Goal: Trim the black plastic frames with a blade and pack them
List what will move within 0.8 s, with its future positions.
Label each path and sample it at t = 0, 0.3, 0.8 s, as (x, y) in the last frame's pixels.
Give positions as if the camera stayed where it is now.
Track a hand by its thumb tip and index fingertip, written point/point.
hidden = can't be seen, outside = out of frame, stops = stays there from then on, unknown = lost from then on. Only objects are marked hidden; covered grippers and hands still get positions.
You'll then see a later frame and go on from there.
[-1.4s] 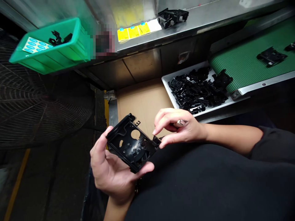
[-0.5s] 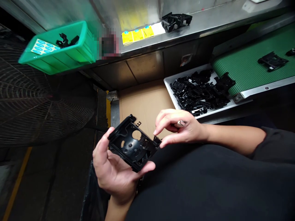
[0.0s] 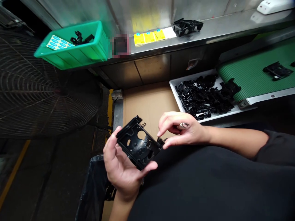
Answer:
black plastic frame: (140, 143) (132, 150) (123, 196)
small trimming blade: (183, 126) (157, 143) (137, 176)
left hand: (157, 161)/(113, 137) (135, 164)/(117, 144) (124, 192)/(121, 192)
right hand: (163, 150)/(160, 139) (146, 160)/(144, 152) (132, 186)/(136, 182)

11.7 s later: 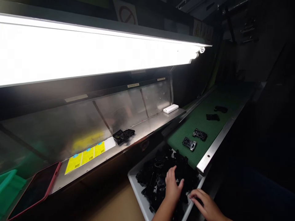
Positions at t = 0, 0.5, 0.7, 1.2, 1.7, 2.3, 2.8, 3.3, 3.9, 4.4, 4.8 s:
small trimming blade: (190, 195) hidden hidden hidden hidden (178, 200) outside outside outside outside outside
black plastic frame: (180, 163) (181, 162) (165, 163) (170, 168) hidden hidden hidden hidden hidden hidden hidden
black plastic frame: hidden hidden hidden hidden (173, 208) outside outside outside outside outside outside
left hand: (181, 181)/(176, 167) (183, 170)/(175, 157) (168, 165)/(159, 156) (173, 172)/(170, 163) outside/(178, 212) outside/(160, 217) outside unknown

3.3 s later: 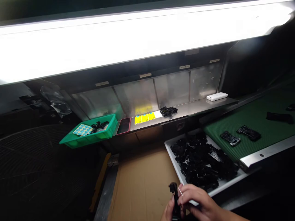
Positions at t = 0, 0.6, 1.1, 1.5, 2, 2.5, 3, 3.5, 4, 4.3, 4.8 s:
small trimming blade: (182, 193) (183, 196) (185, 197) (186, 197) (187, 188) (211, 181) (217, 180) (202, 185) (197, 190) stops
black plastic frame: (177, 193) (175, 200) (177, 202) (178, 204) (174, 201) (151, 191) stops
black plastic frame: hidden hidden hidden hidden hidden hidden (192, 176) (197, 200) (191, 205) (191, 207) (192, 207)
right hand: (188, 206)/(182, 206) (185, 202)/(180, 204) (187, 196)/(182, 199) (184, 200)/(179, 204) (189, 186)/(185, 188) (212, 178)/(207, 176) (217, 176)/(212, 176) (202, 182)/(198, 184) (197, 187)/(193, 190) (195, 188)/(191, 191) (194, 187)/(190, 190)

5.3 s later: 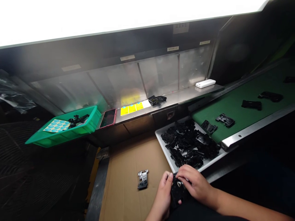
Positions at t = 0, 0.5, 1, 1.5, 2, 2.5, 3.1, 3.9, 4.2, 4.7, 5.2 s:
small trimming blade: (179, 178) (191, 166) (206, 153) (212, 144) (210, 150) (207, 159) (209, 153) (211, 147) (211, 147) (206, 152) (206, 158)
black plastic frame: (178, 192) (160, 169) (154, 158) stops
black plastic frame: hidden hidden (182, 161) (186, 153) (198, 161) (196, 164) (195, 167) (169, 171) hidden hidden hidden
black plastic frame: hidden hidden hidden hidden hidden hidden hidden (179, 158) (182, 159) (188, 163) (196, 167)
left hand: (173, 172)/(174, 180) (160, 160)/(160, 164) (185, 169)/(185, 158) (186, 145)/(184, 140) (187, 150)/(193, 146) (187, 153)/(193, 148) (188, 156)/(192, 153) (187, 164)/(185, 155) (189, 163)/(185, 160) (185, 155)/(181, 153) (185, 154)/(190, 153)
right hand: (181, 177)/(176, 180) (193, 166)/(188, 167) (205, 152)/(201, 154) (213, 143)/(209, 145) (212, 150)/(208, 153) (208, 160)/(205, 163) (205, 167)/(203, 172) (213, 146)/(208, 149) (214, 146)/(209, 149) (209, 151)/(204, 154) (207, 158)/(204, 162)

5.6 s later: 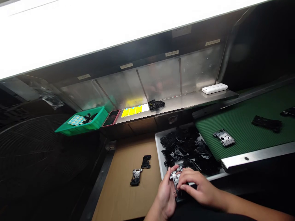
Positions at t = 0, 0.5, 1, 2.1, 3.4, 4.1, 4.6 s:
small trimming blade: (184, 183) (188, 175) (192, 168) (194, 178) hidden (190, 165) (193, 162)
black plastic frame: (179, 183) (177, 183) (151, 169) (157, 164) stops
black plastic frame: hidden hidden hidden (179, 175) (179, 175) (144, 165) (144, 165)
left hand: (171, 167)/(178, 165) (172, 168)/(178, 170) (154, 160)/(152, 162) (171, 177)/(166, 156) (175, 168)/(179, 170) (161, 162)/(160, 157) (181, 166)/(179, 164)
right hand: (181, 187)/(178, 190) (180, 194)/(178, 199) (195, 168)/(190, 170) (194, 183)/(187, 183) (180, 184)/(176, 188) (194, 165)/(190, 166) (195, 162)/(191, 163)

